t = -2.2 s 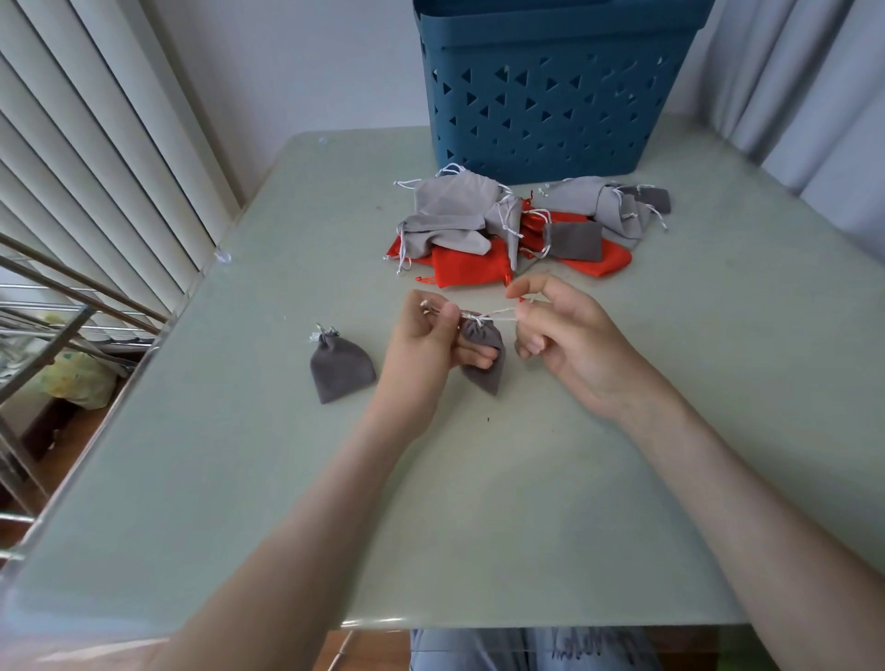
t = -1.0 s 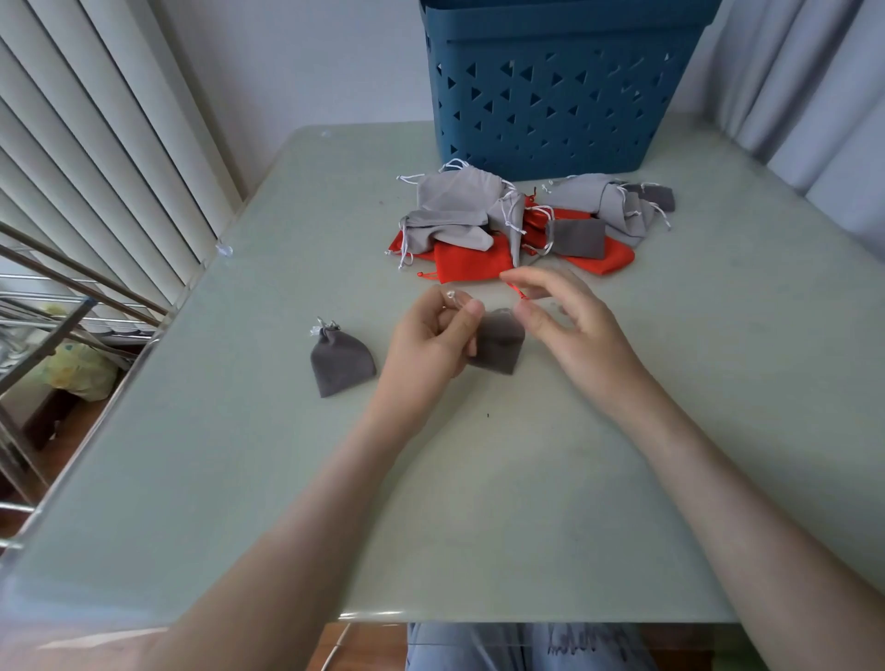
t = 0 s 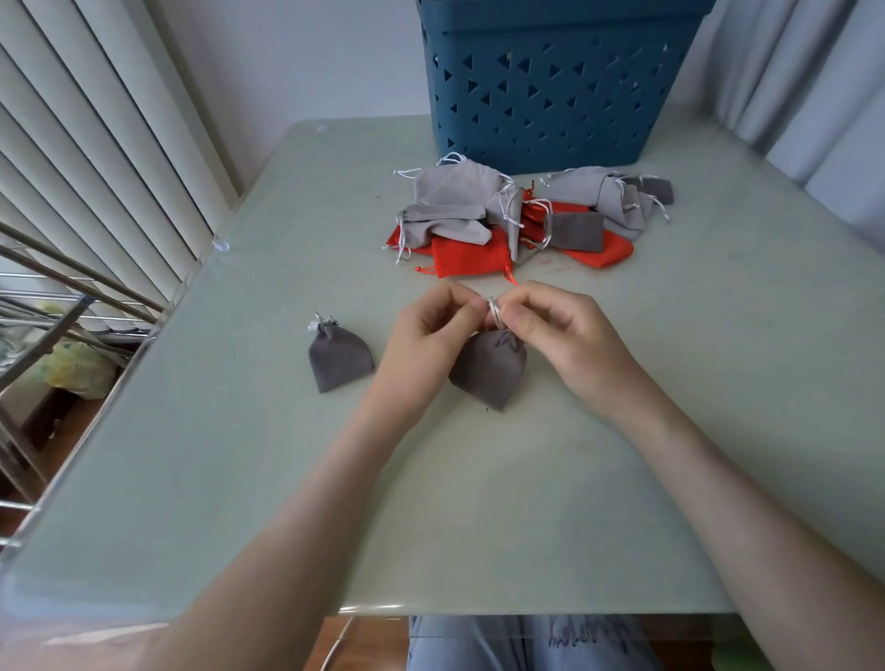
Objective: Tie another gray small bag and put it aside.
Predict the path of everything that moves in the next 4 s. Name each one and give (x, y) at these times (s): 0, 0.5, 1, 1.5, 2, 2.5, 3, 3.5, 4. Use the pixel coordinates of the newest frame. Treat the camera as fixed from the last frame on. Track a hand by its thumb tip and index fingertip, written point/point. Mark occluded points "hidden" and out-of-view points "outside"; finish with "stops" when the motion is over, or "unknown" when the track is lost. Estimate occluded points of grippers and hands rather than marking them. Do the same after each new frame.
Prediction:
dark gray drawstring pouch: (489, 368) (486, 387) (505, 379) (504, 383) (478, 355) (486, 365) (478, 371) (487, 379) (488, 383)
left hand: (481, 304)/(486, 320) (490, 312)/(492, 324) (489, 327)/(494, 329) (509, 329)/(510, 343) (482, 300)/(500, 310) (489, 313)/(501, 319) (479, 315)/(477, 308) (484, 319)/(497, 317) (493, 315)/(490, 327)
right hand: (495, 308)/(484, 323) (492, 316)/(490, 309) (506, 311)/(495, 272) (499, 311)/(500, 287) (489, 319)/(466, 327) (495, 328)/(500, 351) (507, 310)/(492, 322) (494, 323)/(498, 291) (488, 322)/(482, 307)

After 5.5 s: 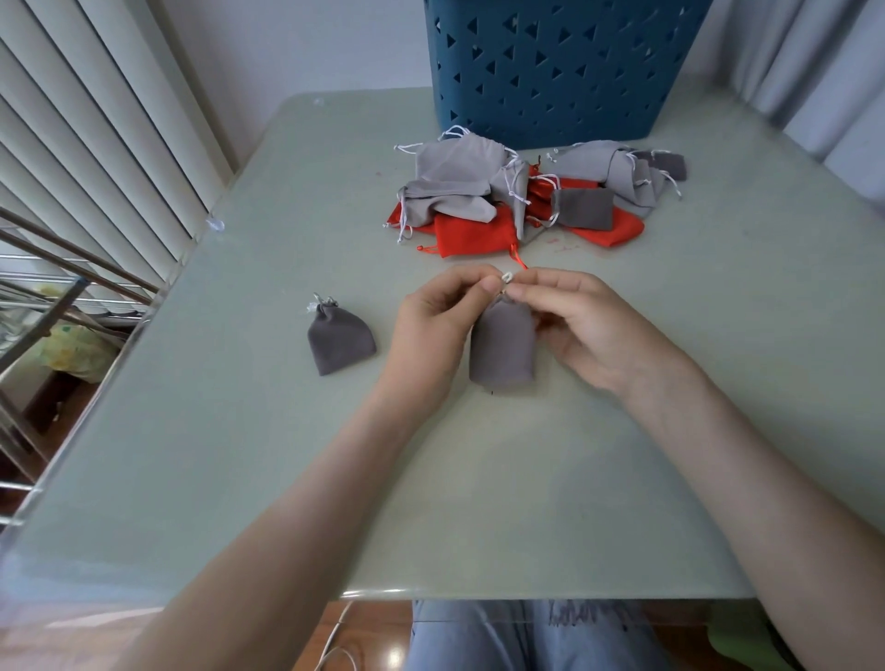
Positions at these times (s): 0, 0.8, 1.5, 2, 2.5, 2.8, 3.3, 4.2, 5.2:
dark gray drawstring pouch: (503, 344) (502, 362) (502, 365) (510, 347) (515, 351) (511, 355) (503, 346) (505, 342) (494, 331)
left hand: (495, 283)/(507, 283) (494, 301)/(502, 303) (495, 320)/(495, 320) (491, 297)/(492, 296) (491, 301)/(492, 303) (490, 302)/(489, 307) (479, 292)/(490, 300) (449, 300)/(467, 309) (471, 285)/(464, 307)
right hand: (499, 296)/(495, 296) (493, 319)/(496, 320) (503, 317)/(501, 321) (511, 287)/(499, 301) (517, 288)/(501, 294) (510, 304)/(500, 302) (507, 295)/(499, 297) (507, 295)/(500, 305) (486, 308)/(484, 282)

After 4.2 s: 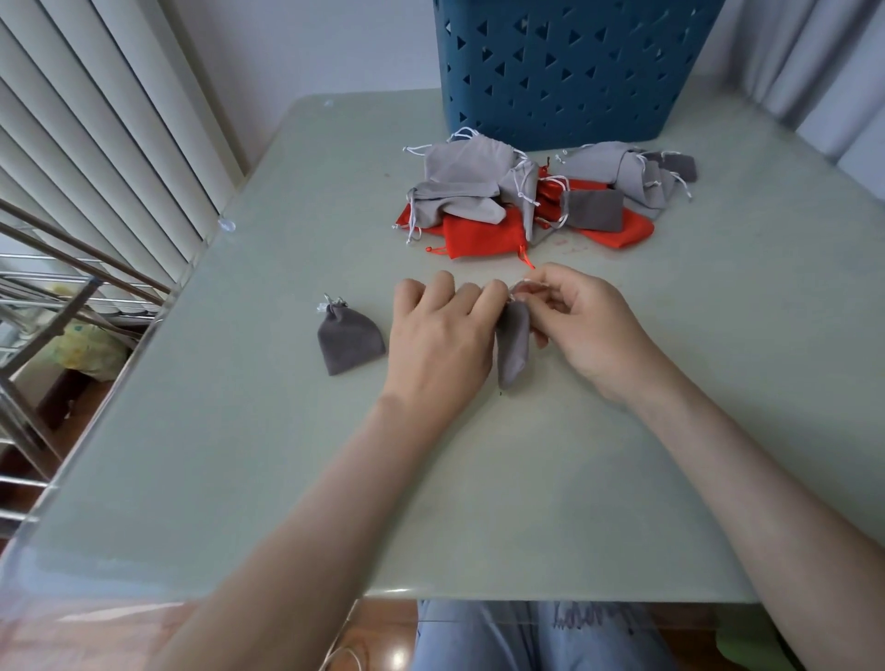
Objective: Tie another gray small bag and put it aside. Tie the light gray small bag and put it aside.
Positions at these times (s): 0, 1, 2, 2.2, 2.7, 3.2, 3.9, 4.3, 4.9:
dark gray drawstring pouch: (513, 343) (504, 333) (360, 368) (332, 335) stops
light gray drawstring pouch: (456, 191) (456, 191) (456, 191) (456, 191) (456, 191) (456, 179) (540, 233) (477, 311) (519, 347)
light gray drawstring pouch: (469, 209) (469, 209) (469, 209) (469, 209) (469, 209) (481, 206) (495, 286) (482, 274) (458, 251)
left hand: (459, 301)/(476, 310) (481, 286)/(473, 308) (325, 322)/(315, 298) (434, 286)/(428, 259) (434, 209)/(440, 175) (439, 182)/(423, 167) (521, 192)/(499, 216) (491, 290)/(501, 281) (517, 282)/(504, 305)
right hand: (516, 296)/(509, 306) (496, 309)/(493, 283) (400, 307)/(382, 304) (462, 262)/(455, 264) (503, 211)/(483, 176) (502, 187)/(462, 190) (569, 225)/(567, 185) (509, 293)/(487, 276) (517, 276)/(510, 277)

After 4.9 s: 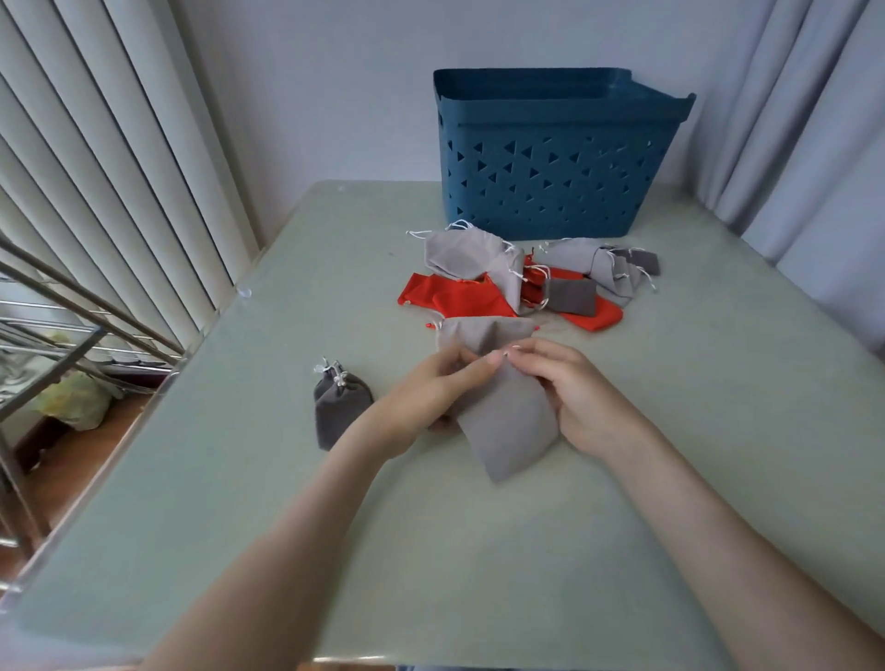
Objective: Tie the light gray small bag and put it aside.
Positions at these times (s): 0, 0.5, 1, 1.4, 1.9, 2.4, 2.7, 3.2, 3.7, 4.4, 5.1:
light gray drawstring pouch: (505, 418) (494, 423) (530, 413) (499, 440) (517, 472) (518, 465) (514, 461) (485, 440) (480, 463) (489, 326) (521, 411)
left hand: (503, 360)/(492, 379) (484, 364)/(458, 390) (446, 361)/(450, 388) (459, 333)/(478, 343) (507, 398)/(507, 410) (497, 367)/(506, 391) (481, 367)/(496, 389) (468, 348)/(481, 368) (485, 356)/(475, 359) (434, 323)/(440, 339) (464, 329)/(461, 342)
right hand: (504, 354)/(498, 355) (533, 343)/(536, 328) (579, 339)/(587, 327) (522, 345)/(522, 342) (478, 371)/(483, 365) (493, 353)/(495, 386) (491, 357)/(497, 360) (493, 370)/(490, 383) (488, 372)/(477, 351) (569, 323)/(566, 330) (529, 335)/(547, 316)

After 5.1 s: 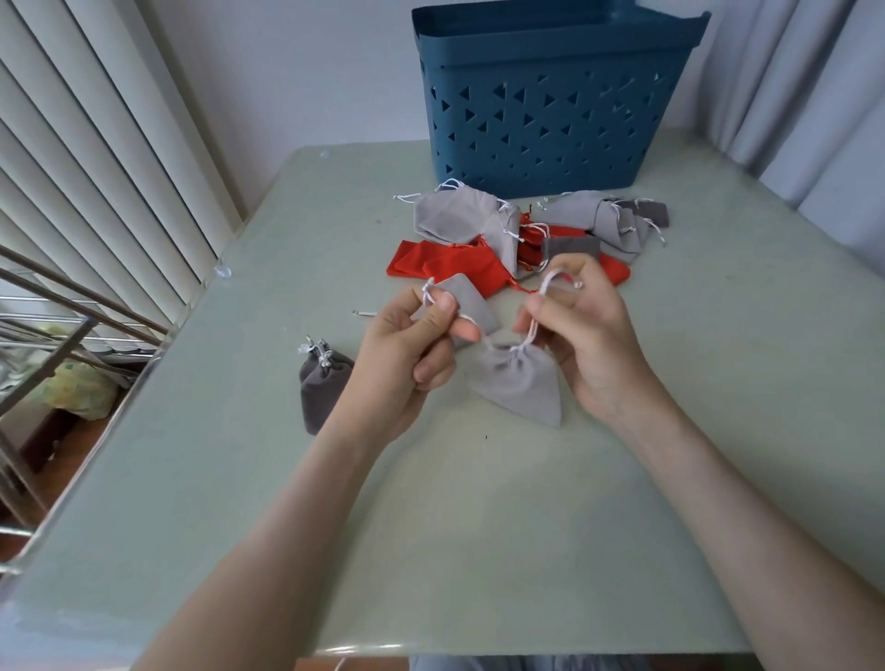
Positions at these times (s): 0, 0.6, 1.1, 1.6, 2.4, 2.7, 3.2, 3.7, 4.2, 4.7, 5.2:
light gray drawstring pouch: (520, 383) (473, 409) (484, 399) (504, 405) (459, 353) (459, 354) (463, 353) (479, 360) (474, 361) (474, 366) (473, 368)
left hand: (453, 298)/(450, 312) (478, 322)/(477, 293) (487, 332)/(497, 342) (493, 344)/(502, 352) (458, 311)/(465, 325) (465, 316)/(470, 325) (460, 316)/(474, 326) (472, 325)/(486, 329) (466, 328)/(474, 324) (471, 317)/(476, 328) (465, 319)/(473, 328)
right hand: (525, 299)/(545, 277) (479, 344)/(479, 351) (491, 321)/(497, 323) (487, 320)/(492, 327) (487, 335)/(463, 345) (465, 355)/(465, 370) (513, 300)/(502, 310) (493, 321)/(485, 318) (483, 331)/(477, 326) (474, 331)/(491, 307) (473, 338)/(471, 337)

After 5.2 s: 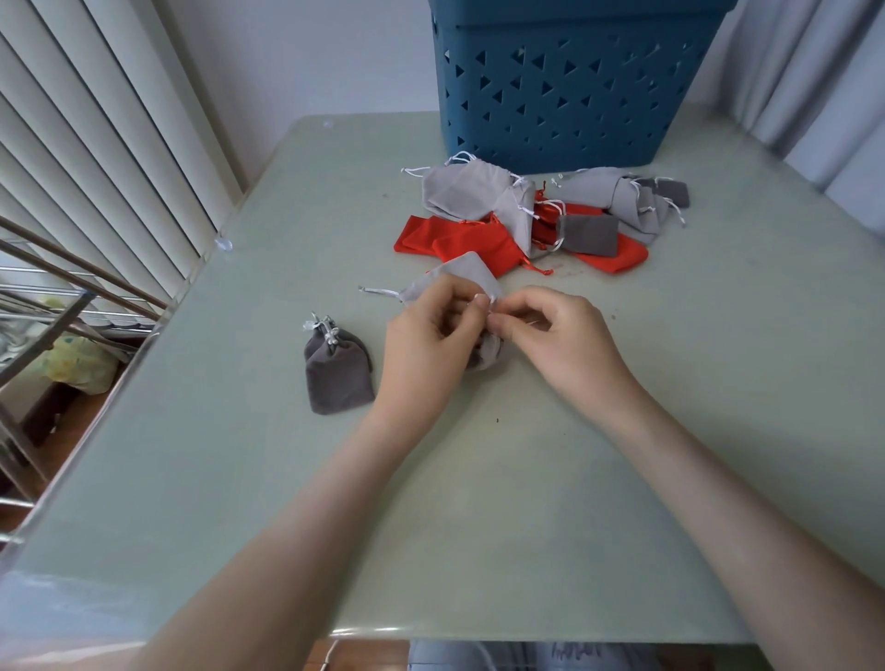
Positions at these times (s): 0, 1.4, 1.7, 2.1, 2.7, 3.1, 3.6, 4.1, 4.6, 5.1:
light gray drawstring pouch: (485, 349) (480, 359) (480, 359) (481, 361) (488, 368) (490, 370) (500, 358) (489, 365) (492, 364) (493, 338)
left hand: (479, 298)/(487, 307) (482, 297)/(490, 306) (483, 297)/(488, 307) (478, 303)/(492, 305) (490, 307)/(494, 311) (496, 326)/(500, 330) (491, 317)/(477, 326) (481, 303)/(478, 306) (486, 306)/(483, 305) (475, 289)/(481, 305)
right hand: (486, 318)/(484, 317) (505, 304)/(493, 302) (502, 303)/(485, 287) (502, 309)/(487, 312) (503, 304)/(523, 278) (508, 308)/(525, 293) (501, 313)/(517, 305) (500, 315)/(487, 305) (503, 303)/(504, 303) (521, 287)/(522, 298)

